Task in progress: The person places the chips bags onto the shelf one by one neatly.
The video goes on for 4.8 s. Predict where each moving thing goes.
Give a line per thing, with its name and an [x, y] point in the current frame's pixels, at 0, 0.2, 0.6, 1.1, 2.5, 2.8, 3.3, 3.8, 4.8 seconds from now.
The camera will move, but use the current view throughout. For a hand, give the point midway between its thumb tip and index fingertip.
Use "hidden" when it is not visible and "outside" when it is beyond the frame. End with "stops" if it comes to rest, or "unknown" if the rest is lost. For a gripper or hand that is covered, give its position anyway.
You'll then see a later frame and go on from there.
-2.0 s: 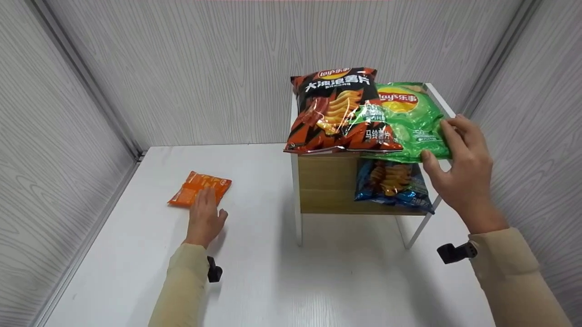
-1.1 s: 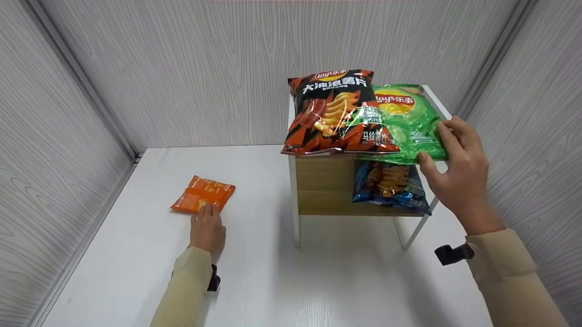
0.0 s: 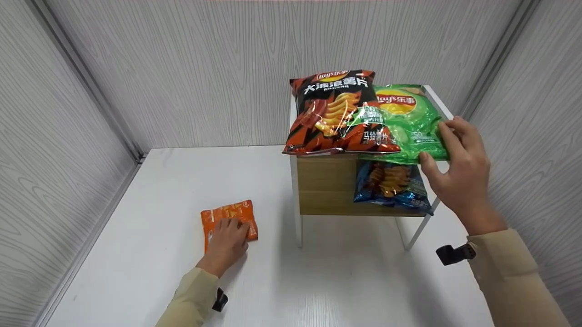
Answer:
small orange chips bag: [229, 224] [230, 224] [230, 224] [236, 222] [239, 219] [243, 228] stops
left hand: [243, 227] [244, 224] [237, 224] [241, 219] [220, 201] [220, 204] [249, 218] [258, 233] [249, 228]

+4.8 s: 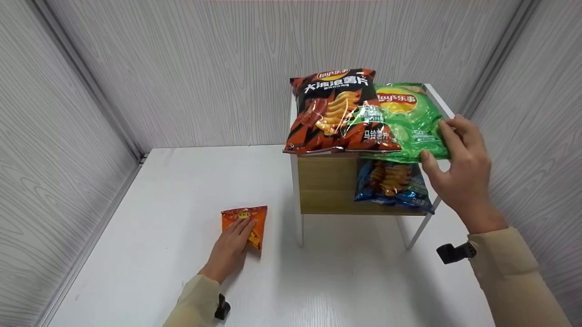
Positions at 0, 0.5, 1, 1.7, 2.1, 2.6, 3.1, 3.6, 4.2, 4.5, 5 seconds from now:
small orange chips bag: [244, 228] [245, 228] [248, 231] [267, 248] [286, 252] [310, 234] [333, 208] [337, 184] [332, 176] [328, 178] [326, 181]
left hand: [250, 227] [245, 228] [244, 231] [260, 244] [279, 245] [303, 229] [327, 204] [334, 180] [337, 164] [336, 173] [340, 181]

